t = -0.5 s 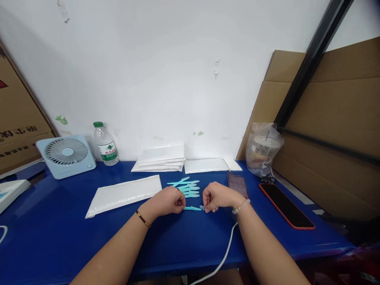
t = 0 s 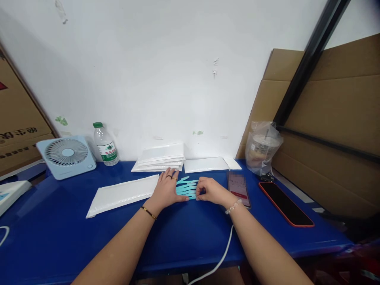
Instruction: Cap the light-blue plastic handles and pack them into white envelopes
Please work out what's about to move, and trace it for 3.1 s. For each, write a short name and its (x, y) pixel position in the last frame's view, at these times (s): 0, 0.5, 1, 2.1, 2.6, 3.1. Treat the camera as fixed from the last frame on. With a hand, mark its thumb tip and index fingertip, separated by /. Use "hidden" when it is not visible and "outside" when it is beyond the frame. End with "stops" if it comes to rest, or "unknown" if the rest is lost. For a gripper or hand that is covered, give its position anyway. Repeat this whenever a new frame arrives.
bunch of light-blue capped handles: (186, 189) (191, 199) (189, 198) (227, 221) hidden hidden
white padded envelope: (125, 194) (125, 194) (125, 194) (128, 193) (150, 201) (176, 216)
left hand: (187, 199)/(181, 175) (186, 203)/(188, 198) (197, 191)/(196, 195) (140, 200)/(136, 184) (146, 177)/(164, 185) (168, 198)/(184, 199)
right hand: (197, 200)/(198, 197) (198, 201)/(194, 196) (168, 194)/(169, 174) (209, 197)/(211, 195) (218, 258)/(216, 263) (233, 276)/(217, 282)

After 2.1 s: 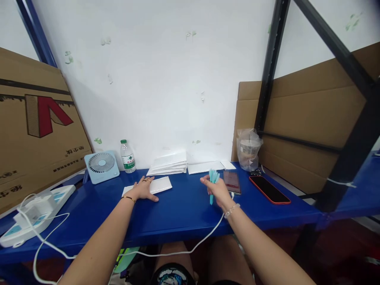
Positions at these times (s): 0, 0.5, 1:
bunch of light-blue capped handles: (213, 185) (218, 194) (214, 214)
white padded envelope: (148, 188) (165, 187) (184, 201)
left hand: (158, 189)/(154, 180) (163, 168)/(174, 174) (177, 186)/(188, 186)
right hand: (203, 177)/(206, 178) (202, 187)/(204, 197) (211, 199)/(205, 207)

